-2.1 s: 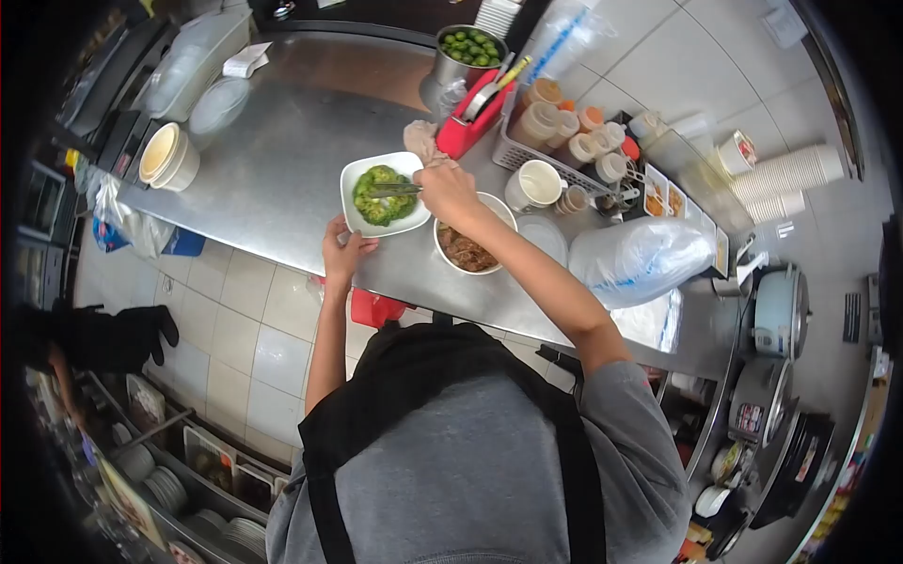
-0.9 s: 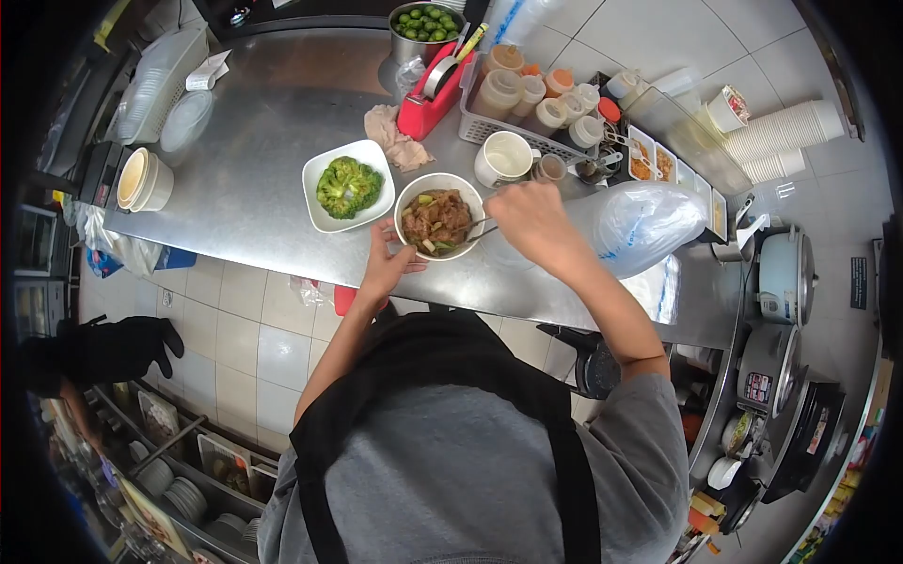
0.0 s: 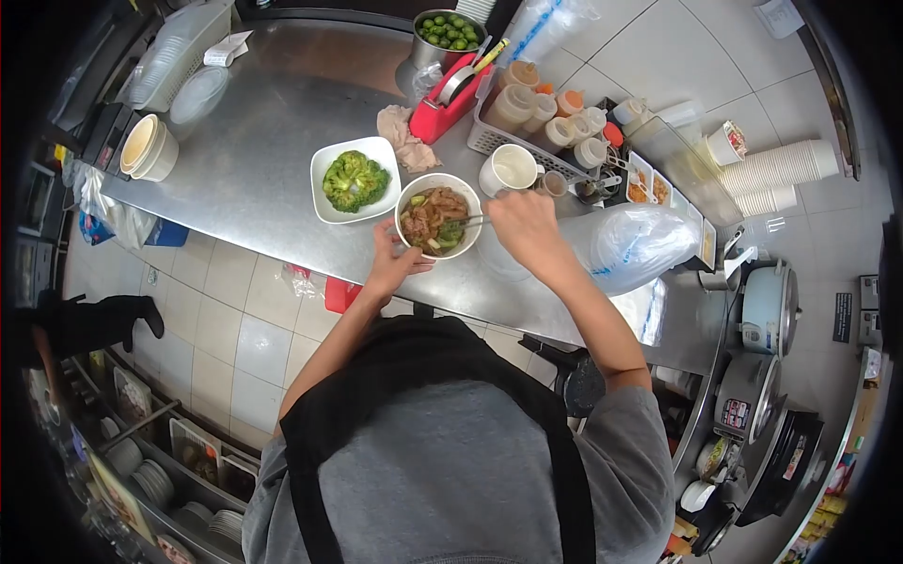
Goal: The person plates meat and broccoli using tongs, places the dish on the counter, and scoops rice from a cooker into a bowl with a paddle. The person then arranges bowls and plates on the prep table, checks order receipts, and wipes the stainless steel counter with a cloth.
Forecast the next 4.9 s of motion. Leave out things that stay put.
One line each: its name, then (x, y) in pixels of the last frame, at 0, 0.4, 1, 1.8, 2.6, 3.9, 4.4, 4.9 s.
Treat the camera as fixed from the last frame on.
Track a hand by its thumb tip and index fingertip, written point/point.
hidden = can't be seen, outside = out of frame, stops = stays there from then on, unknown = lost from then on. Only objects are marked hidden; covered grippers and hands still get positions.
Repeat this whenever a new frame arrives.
metal tongs: (474, 220) (466, 236) (465, 238) (509, 238) (395, 178) (456, 226) (505, 216) (384, 157)
green broccoli floret: (450, 231) (446, 238) (445, 238) (453, 237) (348, 186) hidden hidden hidden
green broccoli floret: hidden hidden hidden hidden hidden (444, 235) (452, 216) (341, 164)
left hand: (419, 251)/(396, 220) (420, 252)/(396, 221) (422, 254)/(398, 225) (383, 259)/(373, 229) (299, 258)/(296, 243) (423, 245)/(404, 216) (389, 254)/(377, 225) (329, 222)/(312, 208)
right hand: (498, 216)/(500, 217) (495, 242)/(498, 242) (497, 247)/(497, 245) (544, 243)/(541, 236) (421, 179)/(421, 177) (473, 232)/(469, 227) (533, 228)/(531, 219) (415, 169)/(415, 163)

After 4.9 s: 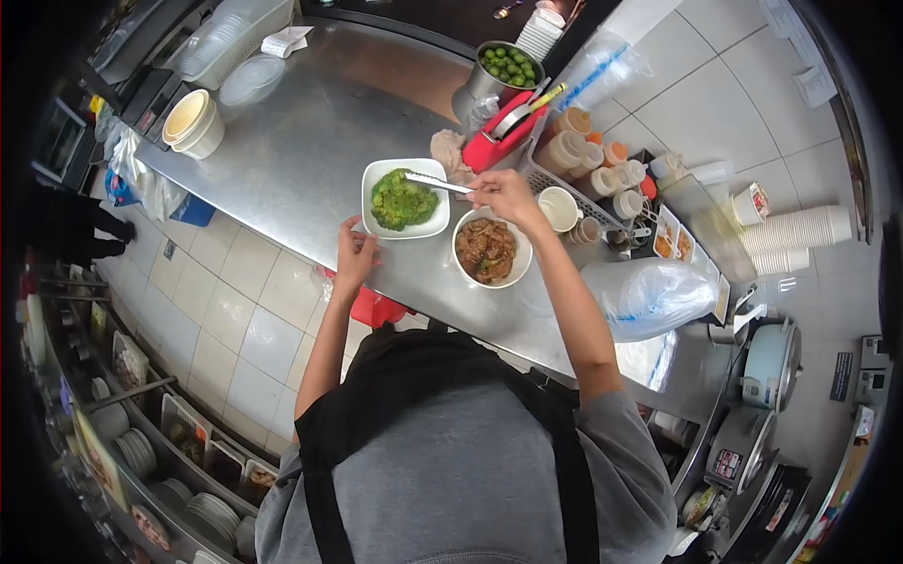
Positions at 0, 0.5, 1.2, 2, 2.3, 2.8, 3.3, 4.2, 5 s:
metal tongs: (442, 183) (420, 183) (443, 180) (514, 256) (501, 254) (523, 259) (562, 241) (492, 201) (532, 237)
small broccoli floret: hidden hidden hidden hidden hidden (494, 267) (510, 234) hidden hidden
left hand: (376, 236)/(360, 219) (379, 233)/(363, 217) (379, 230)/(365, 217) (437, 267)/(430, 246) (465, 265)/(453, 242) (465, 267)/(454, 241) (379, 244)/(364, 223) (377, 233)/(365, 220) (379, 236)/(367, 225)
right hand: (471, 199)/(470, 194) (453, 177)/(452, 179) (468, 195)/(466, 182) (539, 243)/(539, 243) (515, 242)/(518, 244) (549, 251)/(545, 248) (589, 255)/(589, 242) (519, 205)/(516, 202) (557, 248)/(560, 238)

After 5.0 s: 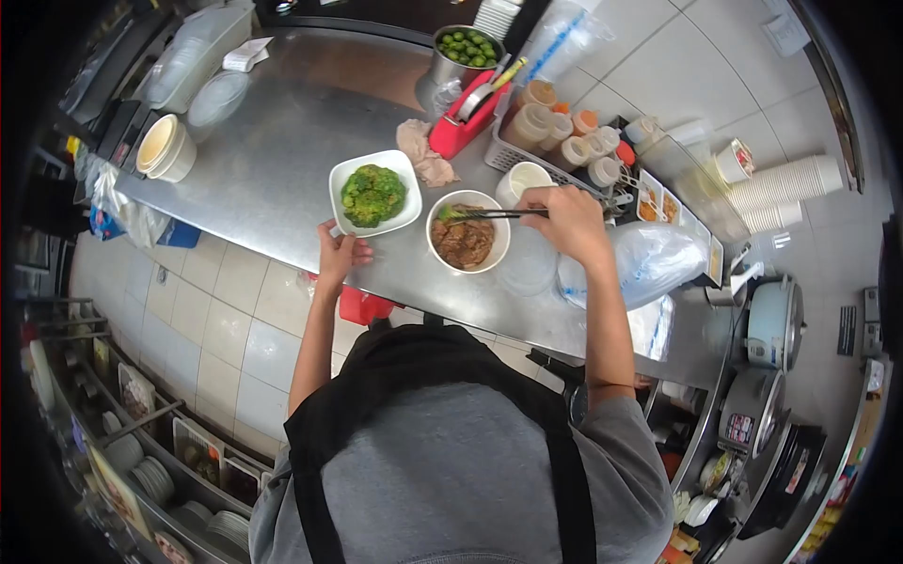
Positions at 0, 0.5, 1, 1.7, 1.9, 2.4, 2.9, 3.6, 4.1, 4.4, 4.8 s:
metal tongs: (499, 213) (382, 180) (399, 176) (400, 160) (383, 165) (370, 158) (402, 150) (396, 163) (401, 187) (359, 165) (370, 175)
round white paper bowl: (468, 231) (468, 231) (468, 231) (468, 231) (468, 231) (468, 231) (468, 231) (415, 276) (322, 207) (332, 197) (325, 184)
brown cooked meat pieces: (463, 237) (463, 237) (463, 237) (463, 237) (463, 237) (463, 237) (463, 237) (415, 282) (316, 216) (327, 201) (329, 191)
left hand: (353, 233)/(341, 223) (357, 238)/(342, 228) (355, 235)/(339, 227) (341, 230)/(332, 218) (342, 230)/(333, 217) (341, 231)/(332, 218) (359, 254)/(350, 246) (376, 301)/(378, 284) (297, 252)/(278, 217) (309, 237)/(286, 195) (317, 221)/(286, 184)
right hand: (526, 221)/(529, 211) (408, 172)/(407, 172) (422, 186)/(420, 175) (425, 166)/(424, 151) (405, 170)/(407, 158) (365, 129)/(371, 135) (432, 125)/(426, 121) (427, 160)/(426, 146) (436, 186)/(429, 171) (390, 170)/(387, 154) (395, 178)/(392, 166)

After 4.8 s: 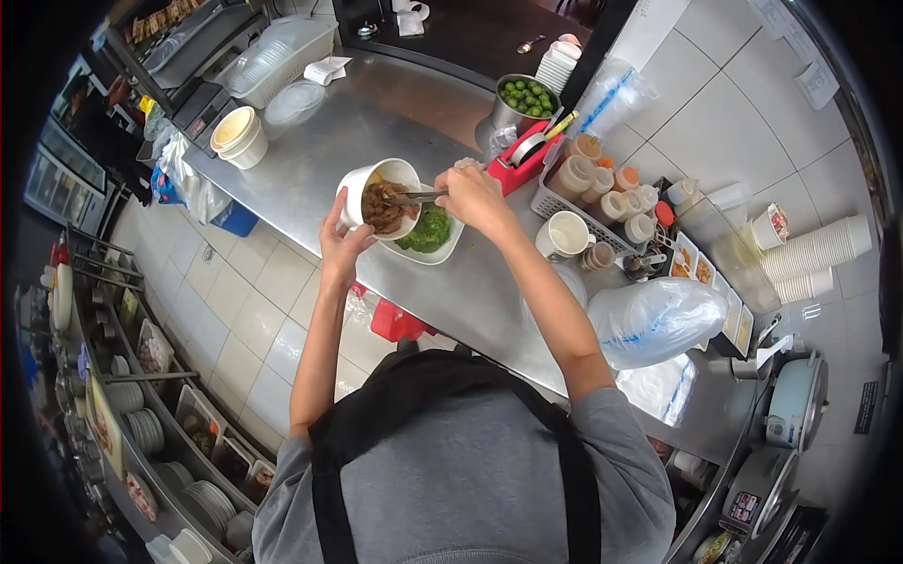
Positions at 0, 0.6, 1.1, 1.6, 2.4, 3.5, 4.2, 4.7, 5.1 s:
metal tongs: (420, 197) (440, 209) (427, 210) (464, 226) (417, 192) (412, 183) (425, 208) (420, 215) (433, 194)
round white paper bowl: (380, 199) (365, 201) (360, 201) (356, 205) (359, 209) (367, 201) (367, 189) (355, 190) (374, 184)
brown cooked meat pieces: (382, 206) (376, 208) (370, 207) (364, 211) (365, 213) (386, 211) (396, 225) (405, 232) (408, 233)
left hand: (367, 229)/(346, 191) (363, 233)/(337, 198) (360, 233)/(334, 198) (354, 236)/(329, 204) (356, 242)/(331, 203) (364, 237)/(340, 194) (367, 227)/(340, 186) (357, 226)/(327, 187) (372, 223)/(343, 181)
right hand: (442, 204)/(441, 194) (467, 210)/(466, 203) (456, 198)/(453, 199) (494, 217)/(484, 210) (439, 199)/(435, 184) (436, 190)/(434, 175) (460, 209)/(453, 200) (446, 214)/(444, 203) (464, 199)/(463, 190)

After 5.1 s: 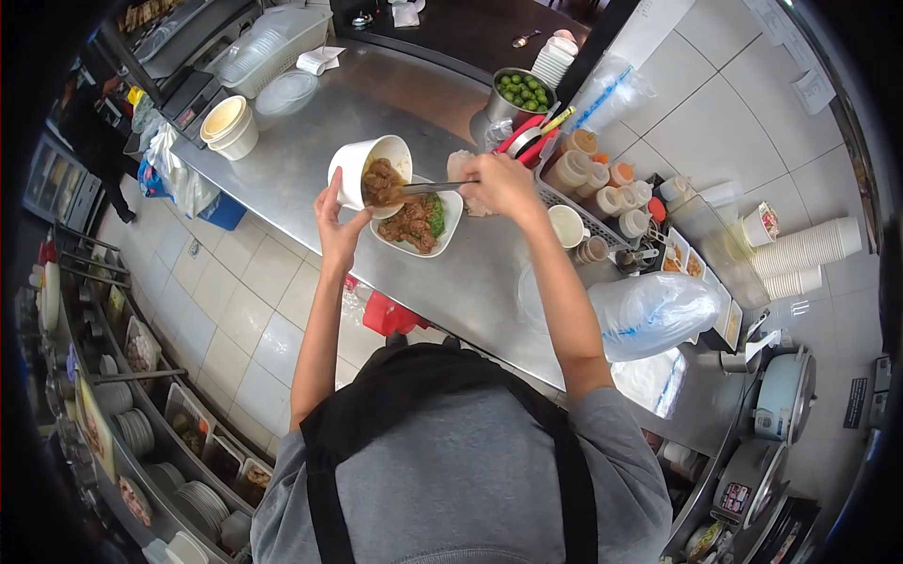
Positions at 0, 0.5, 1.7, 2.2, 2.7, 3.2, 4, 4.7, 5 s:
metal tongs: (433, 186) (461, 201) (462, 216) (462, 209) (438, 177) (446, 199) (437, 192) (454, 198) (442, 179)
round white paper bowl: (371, 175) (367, 177) (375, 175) (371, 177) (379, 177) (382, 178) (383, 176) (383, 174) (406, 171)
left hand: (369, 214)/(340, 171) (365, 215)/(336, 172) (371, 213)/(344, 167) (367, 215)/(338, 170) (372, 216)/(348, 166) (379, 218)/(360, 170) unknown
right hand: (465, 192)/(464, 182) (491, 199)/(493, 193) (487, 207)/(485, 208) (491, 192)/(487, 190) (467, 188)/(471, 176) (476, 206)/(475, 197) (467, 199)/(468, 188) (483, 203)/(485, 194) (468, 193)/(472, 181)

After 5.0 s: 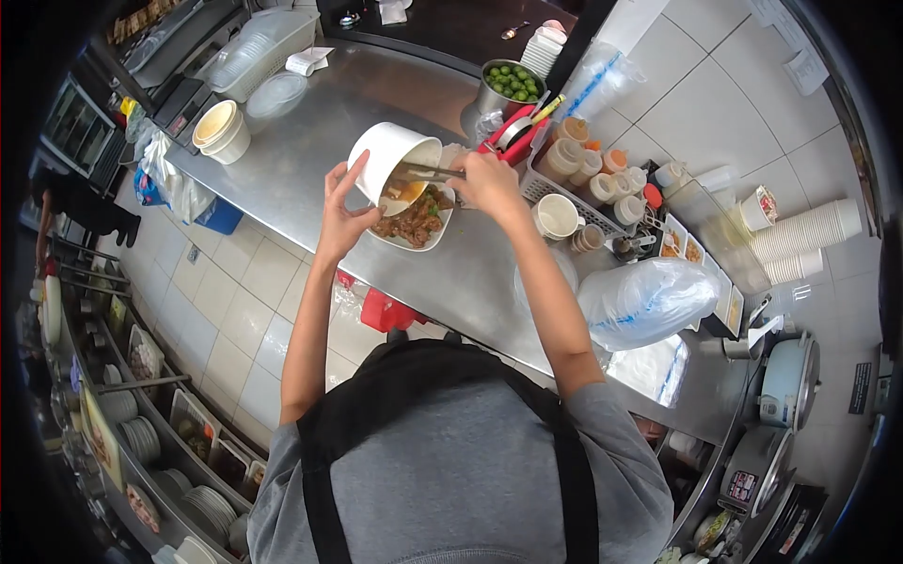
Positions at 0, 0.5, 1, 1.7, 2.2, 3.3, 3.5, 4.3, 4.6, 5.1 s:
metal tongs: (430, 172) (446, 191) (433, 168) (438, 183) (426, 179) (418, 189) (432, 180) (448, 197) (445, 202) (810, 283)
round white paper bowl: (394, 165) (390, 165) (397, 160) (401, 163) (391, 163) (387, 162) (393, 162) (329, 167) (309, 186) (271, 178)
left hand: (381, 211)/(369, 154) (378, 208)/(366, 155) (377, 207)/(370, 150) (380, 215)/(378, 161) (370, 213)/(360, 157) (374, 211)/(352, 159) (378, 217)/(361, 162) (322, 208)/(313, 193) (293, 228)/(305, 222) (260, 231)/(267, 208)
right hand: (457, 184)/(461, 172) (478, 200)/(477, 189) (455, 179)/(455, 166) (452, 194)/(452, 185) (447, 191)/(448, 183) (447, 196)/(448, 185) (446, 189)/(446, 178) (464, 218)/(467, 202) (462, 219)/(455, 218) (796, 311)/(786, 292)

